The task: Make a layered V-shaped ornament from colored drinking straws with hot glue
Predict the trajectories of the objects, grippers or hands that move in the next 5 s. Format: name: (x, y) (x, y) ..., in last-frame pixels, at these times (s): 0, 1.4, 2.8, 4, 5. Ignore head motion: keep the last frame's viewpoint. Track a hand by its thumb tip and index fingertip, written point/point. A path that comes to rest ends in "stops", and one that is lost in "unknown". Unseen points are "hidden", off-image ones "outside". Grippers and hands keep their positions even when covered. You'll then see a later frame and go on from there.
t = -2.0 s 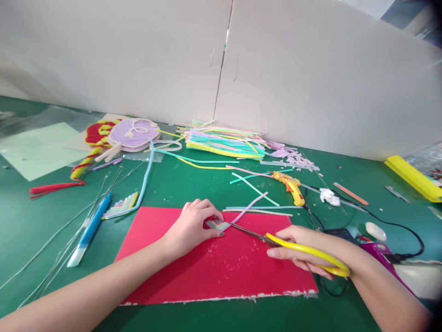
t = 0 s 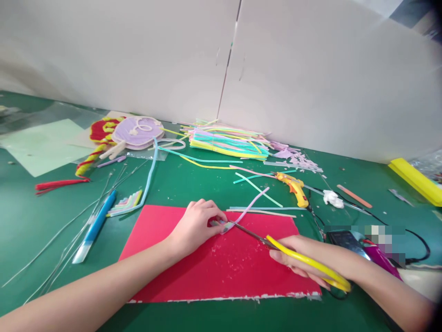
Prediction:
scissors with red and yellow handles: (291, 254) (290, 254) (289, 258) (285, 258) (223, 174)
left hand: (224, 226)/(225, 223) (224, 226)/(225, 224) (223, 227)/(225, 224) (225, 227)/(225, 225) (221, 217)/(223, 221)
right hand: (267, 252)/(284, 264) (263, 254)/(291, 263) (260, 255)/(292, 264) (259, 254)/(288, 266) (230, 180)/(226, 170)

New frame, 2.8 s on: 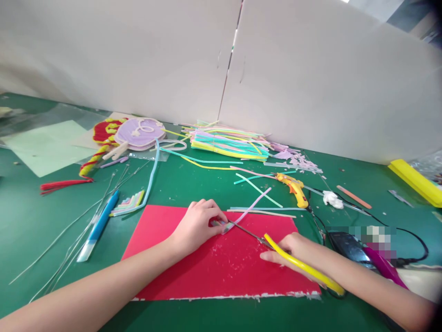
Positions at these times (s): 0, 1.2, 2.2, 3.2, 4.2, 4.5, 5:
scissors with red and yellow handles: (289, 257) (285, 258) (224, 174) stops
yellow hot glue gun: (295, 187) (295, 187) (295, 187) (293, 187) (285, 192) (278, 195) (266, 199)
small layered pastel V ornament: (224, 225) (224, 226) (223, 225) (223, 225) (222, 223) (223, 226) (223, 210)
short V-bent lilac straw piece: hidden (228, 231) (222, 230) (224, 232) (228, 227) (229, 229) (230, 214)
left hand: (224, 227)/(226, 224) (226, 227)/(226, 225) (222, 217)/(224, 221) (222, 217)/(224, 221) (216, 219)/(222, 219) (219, 219)/(220, 222) (222, 207)/(218, 209)
right hand: (261, 254)/(292, 263) (259, 253)/(288, 266) (231, 180)/(227, 170) (293, 188)/(297, 195) (276, 204)/(284, 201) (270, 209)/(278, 207) (262, 214)/(267, 208)

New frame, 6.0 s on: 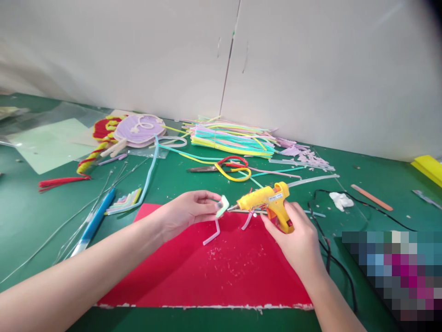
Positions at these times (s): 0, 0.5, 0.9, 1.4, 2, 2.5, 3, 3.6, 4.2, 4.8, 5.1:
yellow hot glue gun: (268, 200) (266, 201) (266, 201) (266, 201) (268, 201) (274, 199) (276, 198) (277, 198) (271, 200) (269, 201) (267, 202)
right hand: (268, 215)/(272, 209) (270, 216)/(271, 211) (270, 216)/(271, 211) (271, 216)/(271, 211) (273, 215)/(273, 210) (277, 213)/(277, 212) (278, 213)/(277, 211) (278, 213)/(278, 212) (275, 214)/(275, 213) stops

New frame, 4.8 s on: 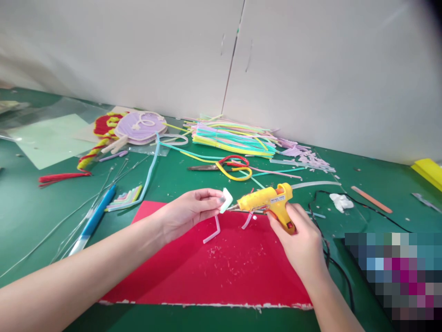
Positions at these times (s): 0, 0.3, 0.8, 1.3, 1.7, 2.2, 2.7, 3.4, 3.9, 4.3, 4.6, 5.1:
yellow hot glue gun: (270, 200) (268, 201) (273, 199) (278, 198) (280, 198) (280, 198) (280, 198) (281, 198) (282, 198) (284, 194) (291, 197) (294, 202)
small layered pastel V ornament: (227, 200) (227, 199) (226, 200) (228, 205) (229, 207) (231, 210) (231, 210) (232, 214) (233, 218) (235, 219) (229, 209) (220, 195)
left hand: (223, 203)/(222, 198) (223, 203)/(223, 198) (224, 202)/(223, 197) (225, 206)/(226, 203) (227, 208)/(227, 206) (228, 211)/(229, 208) (229, 210)/(229, 208) (230, 213)/(231, 211) (234, 216)/(232, 213) (236, 220)/(233, 217) (229, 208)/(227, 206) (223, 195)/(220, 193)
right hand: (273, 215)/(274, 212) (273, 216)/(273, 213) (276, 215)/(275, 212) (279, 213)/(280, 213) (274, 215)/(282, 212) (281, 214)/(282, 214) (282, 213)/(281, 212) (282, 213)/(283, 213) (284, 213)/(282, 211) (281, 208)/(284, 207) (285, 204)/(295, 202) (224, 232)/(227, 232)

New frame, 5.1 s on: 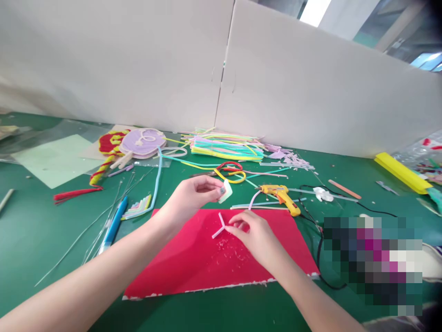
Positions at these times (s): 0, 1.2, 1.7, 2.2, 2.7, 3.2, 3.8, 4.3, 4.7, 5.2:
small layered pastel V ornament: (226, 192) (229, 208) (231, 211) (231, 214) (232, 214) (232, 214) (232, 214) (233, 219) (234, 222) (234, 223)
short V-bent lilac straw piece: (222, 228) (238, 214) (236, 216) (236, 217) (235, 217) (235, 217) (235, 217) (237, 222) (238, 225) (238, 226)
left hand: (229, 191)/(225, 191) (232, 207)/(229, 207) (232, 210)/(230, 209) (230, 212)/(229, 212) (230, 213)/(230, 213) (231, 213)/(230, 212) (231, 213)/(230, 212) (232, 216)/(232, 216) (232, 220)/(234, 219) (232, 220)/(234, 220)
right hand: (229, 225)/(231, 225) (238, 212)/(239, 213) (238, 214)/(236, 215) (239, 214)/(238, 217) (238, 215)/(238, 218) (239, 215)/(238, 217) (238, 214)/(238, 218) (242, 210)/(237, 209) (238, 212)/(236, 213) (237, 213)/(236, 215)

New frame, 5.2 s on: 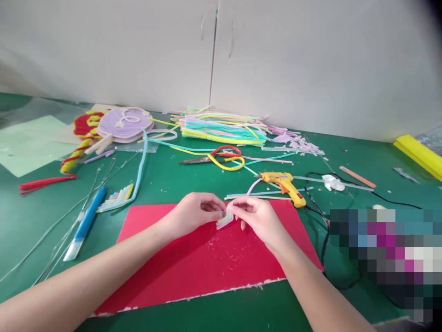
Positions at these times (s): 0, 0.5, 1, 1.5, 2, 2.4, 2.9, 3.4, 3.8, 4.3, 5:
yellow hot glue gun: (285, 184) (285, 184) (285, 184) (285, 184) (285, 184) (285, 184) (285, 184) (281, 183) (311, 162) (313, 162) (417, 152)
small layered pastel V ornament: (226, 217) (224, 202) (225, 202) (225, 203) (225, 204) (225, 216) (216, 211) stops
short V-bent lilac straw piece: (231, 220) (229, 204) (230, 205) (230, 205) (230, 208) (230, 221) (221, 216) (220, 216) (220, 216) hidden hidden
left hand: (223, 214)/(226, 213) (224, 201)/(223, 200) (223, 202)/(222, 200) (224, 202)/(223, 200) (225, 204)/(223, 202) (221, 213)/(225, 212) (216, 200)/(221, 206) (204, 178)/(208, 195) (201, 185)/(205, 175) (268, 172)/(263, 170) (279, 170)/(278, 167)
right hand: (229, 206)/(229, 207) (228, 210)/(225, 208) (225, 211)/(223, 214) (225, 212)/(222, 215) (232, 202)/(232, 205) (250, 188)/(249, 194) (282, 189)/(284, 189) (287, 185)/(289, 191) (310, 172)/(308, 175) (294, 176)/(294, 178) (338, 175)/(340, 176)

